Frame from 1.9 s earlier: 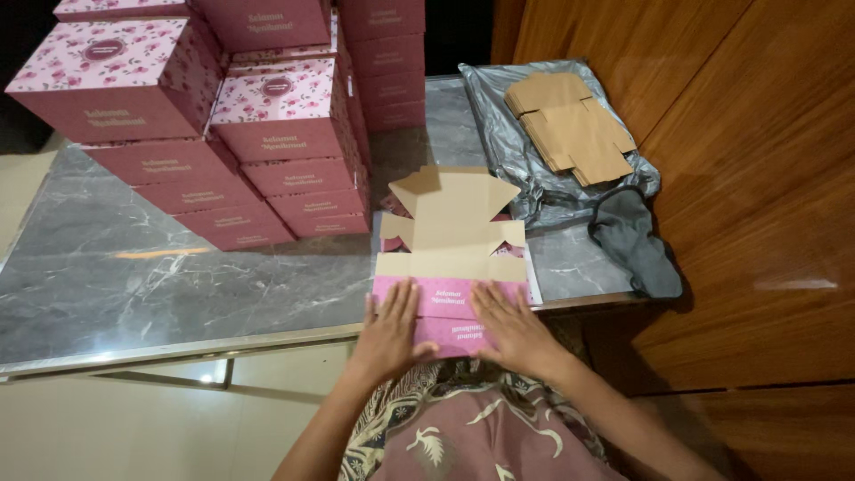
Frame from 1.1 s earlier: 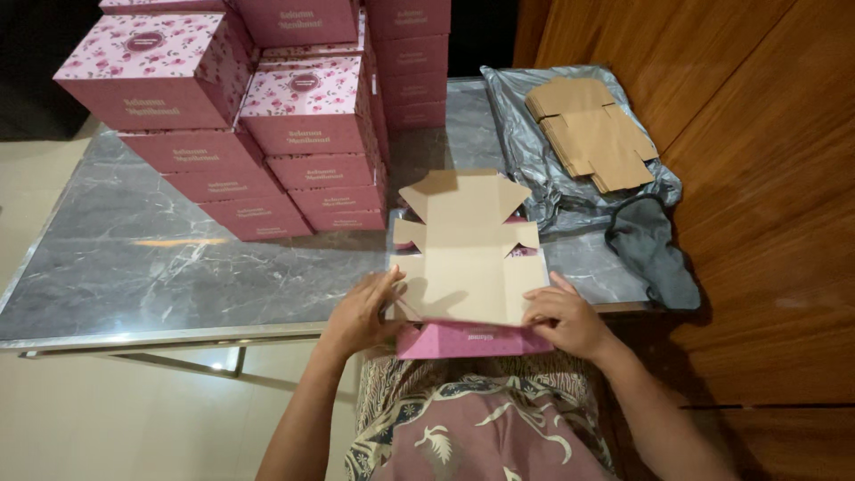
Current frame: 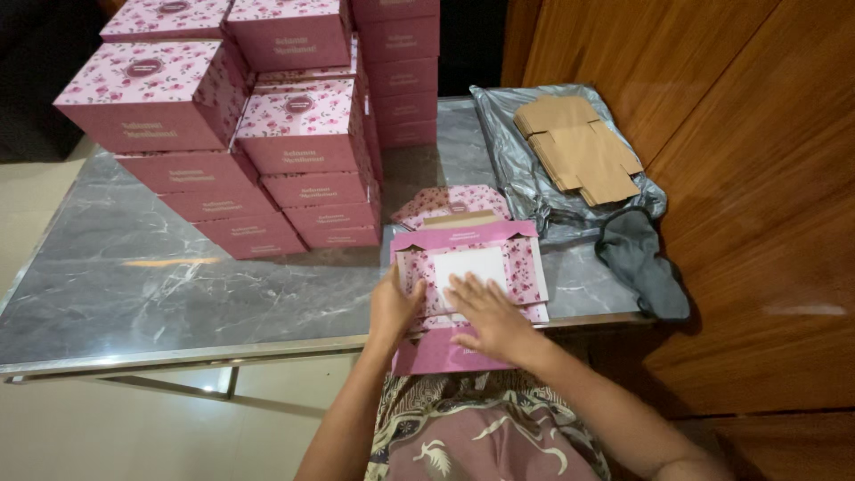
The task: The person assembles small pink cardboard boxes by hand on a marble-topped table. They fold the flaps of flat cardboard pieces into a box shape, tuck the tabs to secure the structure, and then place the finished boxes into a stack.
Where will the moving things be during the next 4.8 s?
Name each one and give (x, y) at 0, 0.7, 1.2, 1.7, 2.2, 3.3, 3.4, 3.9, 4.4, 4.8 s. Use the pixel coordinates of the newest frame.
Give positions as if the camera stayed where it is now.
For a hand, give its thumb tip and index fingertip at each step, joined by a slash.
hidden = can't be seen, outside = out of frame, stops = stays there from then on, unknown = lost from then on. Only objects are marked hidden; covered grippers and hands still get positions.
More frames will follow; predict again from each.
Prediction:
pink floral cardboard box: (468, 273) (465, 271) (468, 286) (473, 294) (475, 315) (467, 305) (467, 307) (465, 311) (470, 312) (474, 306)
left hand: (423, 283)/(400, 266) (421, 289)/(414, 280) (415, 348)/(429, 322) (417, 355)/(430, 328) (420, 343)/(433, 318) (404, 315)/(418, 320) (406, 318)/(418, 319) (408, 307)/(419, 309) (393, 289)/(367, 261) (415, 279)/(373, 247)
right hand: (449, 340)/(443, 289) (501, 313)/(518, 266) (529, 219)/(524, 199) (467, 235)/(455, 193) (488, 292)/(476, 285) (471, 228)/(455, 213) (466, 234)/(454, 222) (484, 248)/(480, 218) (582, 274)/(580, 253) (589, 260)/(565, 238)

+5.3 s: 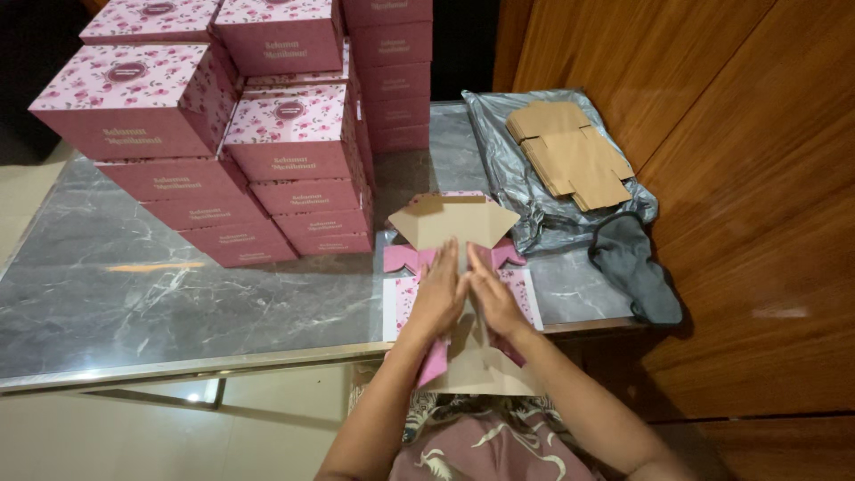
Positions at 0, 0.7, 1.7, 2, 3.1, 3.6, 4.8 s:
pink floral cardboard box: (462, 299) (461, 292) (464, 290) (470, 286) (478, 266) (487, 266) (468, 277)
left hand: (466, 276)/(450, 243) (445, 262)/(424, 229) (451, 260)/(438, 228) (418, 231)/(415, 212) (430, 250)/(415, 219) (472, 283)/(465, 264) (489, 309)/(489, 308)
right hand: (477, 275)/(475, 247) (478, 273)/(484, 229) (481, 271)/(489, 215) (579, 281)/(589, 257) (509, 341)/(514, 330) (531, 334)/(534, 329) (523, 313)/(526, 304)

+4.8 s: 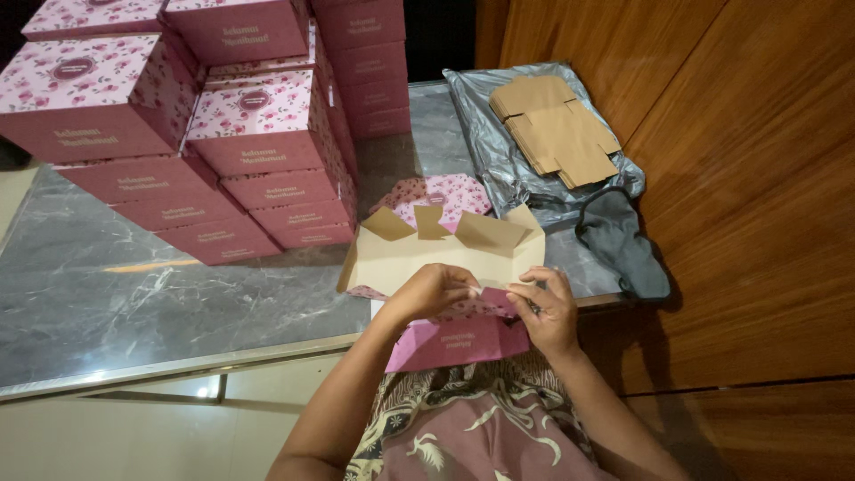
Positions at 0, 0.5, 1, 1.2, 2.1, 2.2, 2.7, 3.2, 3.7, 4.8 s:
pink floral cardboard box: (452, 263) (443, 267) (435, 291) (429, 302) (440, 242) (455, 216) (476, 233) (472, 227) (459, 228) (463, 252)
left hand: (474, 294)/(475, 293) (466, 311)/(469, 307) (448, 251)/(470, 259) (450, 257)/(469, 263) (503, 267)/(503, 276) (495, 273)/(482, 283) (448, 272)/(447, 271) (457, 272)/(445, 262) (461, 283)/(457, 269) (398, 249)/(423, 228)
right hand: (508, 296)/(511, 287) (525, 259)/(535, 231) (514, 256)/(505, 246) (513, 275)/(502, 267) (513, 289)/(508, 270) (514, 286)/(508, 269) (526, 257)/(536, 225) (496, 263)/(495, 249) (490, 272)/(485, 264) (484, 287)/(503, 248)

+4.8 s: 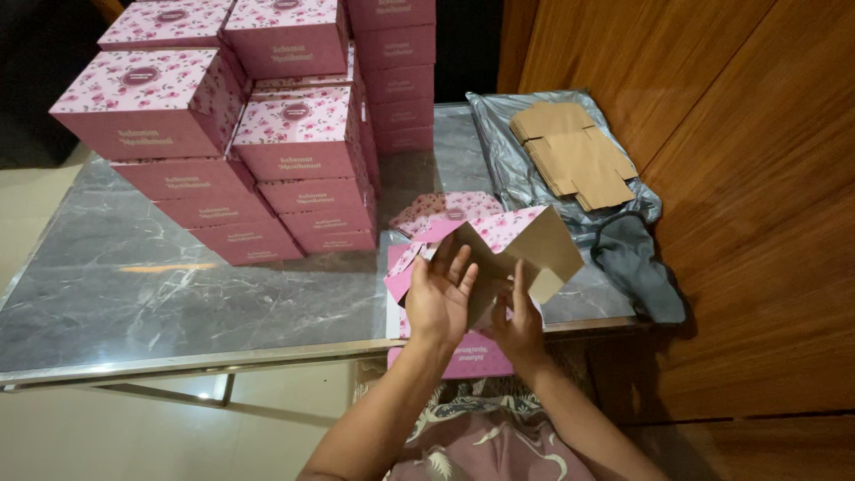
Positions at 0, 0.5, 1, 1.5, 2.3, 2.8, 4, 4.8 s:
pink floral cardboard box: (481, 265) (480, 269) (474, 271) (476, 269) (468, 263) (479, 269) (479, 286) (470, 282)
left hand: (418, 258)/(444, 239) (462, 273)/(486, 279) (474, 277)/(480, 276) (477, 284)/(481, 295) (476, 288)/(491, 269) (519, 329)/(506, 290) (444, 298)/(434, 241) (441, 273)/(424, 259)
right hand: (499, 300)/(520, 263) (514, 294)/(511, 263) (528, 264)/(513, 252) (522, 272)/(518, 265) (507, 276)/(502, 262) (510, 266)/(509, 262) (543, 277)/(542, 259) (505, 296)/(525, 253)

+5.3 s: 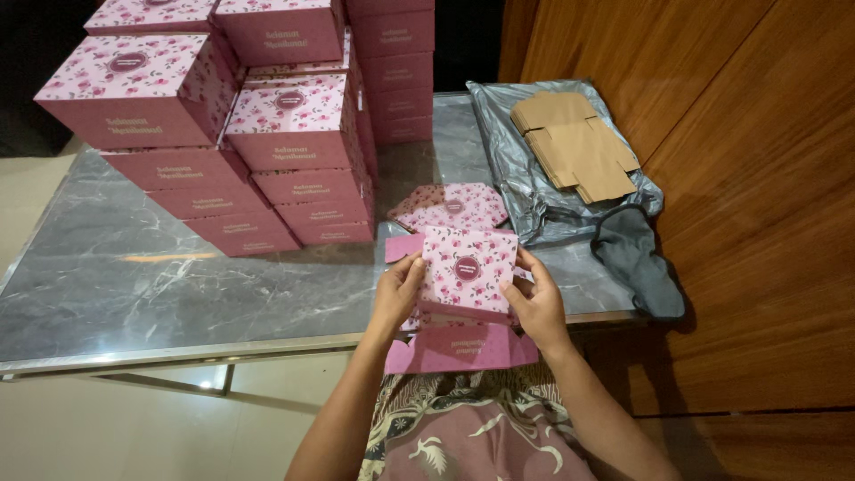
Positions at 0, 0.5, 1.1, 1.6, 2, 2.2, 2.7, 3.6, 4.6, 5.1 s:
pink floral cardboard box: (468, 274) (470, 275) (478, 277) (476, 278) (484, 281) (490, 284) (498, 278) (433, 270) (448, 263) (449, 259)
left hand: (422, 263)/(425, 251) (426, 263)/(425, 250) (437, 267)/(434, 250) (433, 271)/(434, 260) (446, 287)/(442, 259) (456, 290)/(447, 258) (469, 328)/(427, 240) (414, 309)/(365, 235) (454, 312)/(424, 242) (451, 298)/(403, 240)
right hand: (502, 284)/(515, 249) (502, 286)/(516, 252) (508, 285)/(519, 257) (505, 283)/(518, 258) (517, 295)/(527, 269) (524, 299)/(534, 271) (534, 303)/(548, 276) (498, 315)/(511, 292) (475, 278)/(489, 294) (463, 284)/(487, 262)

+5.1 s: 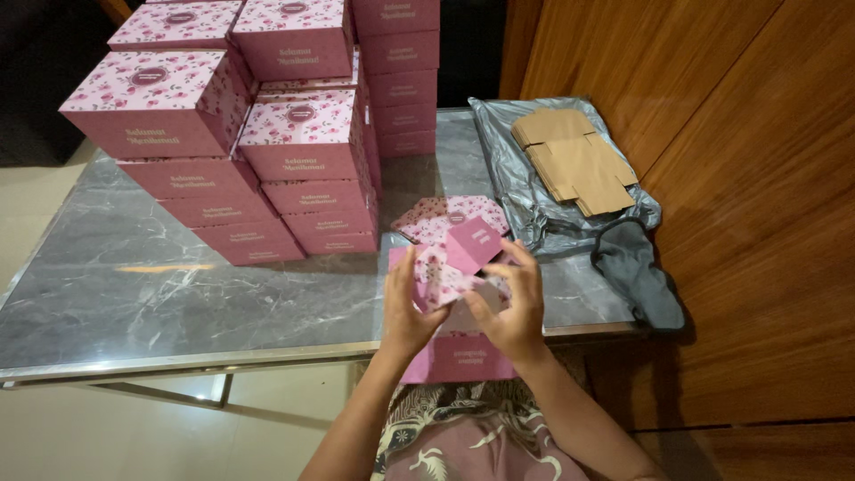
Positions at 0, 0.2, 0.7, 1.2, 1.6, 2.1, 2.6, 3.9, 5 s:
pink floral cardboard box: (454, 266) (465, 262) (445, 265) (460, 269) (458, 277) (460, 274) (461, 275) (448, 273) (287, 92)
left hand: (455, 305)/(409, 247) (445, 301)/(389, 242) (426, 303)/(425, 273) (411, 262)/(424, 244) (420, 277)/(417, 249) (425, 293)/(418, 247) (425, 298)/(418, 248) (402, 240)/(405, 224) (324, 170)/(269, 129)
right hand: (468, 290)/(492, 269) (500, 285)/(540, 245) (486, 300)/(509, 257) (505, 277)/(503, 261) (500, 280)/(499, 265) (494, 293)/(501, 253) (490, 294)/(503, 252) (476, 299)/(501, 244) (351, 114)/(353, 89)

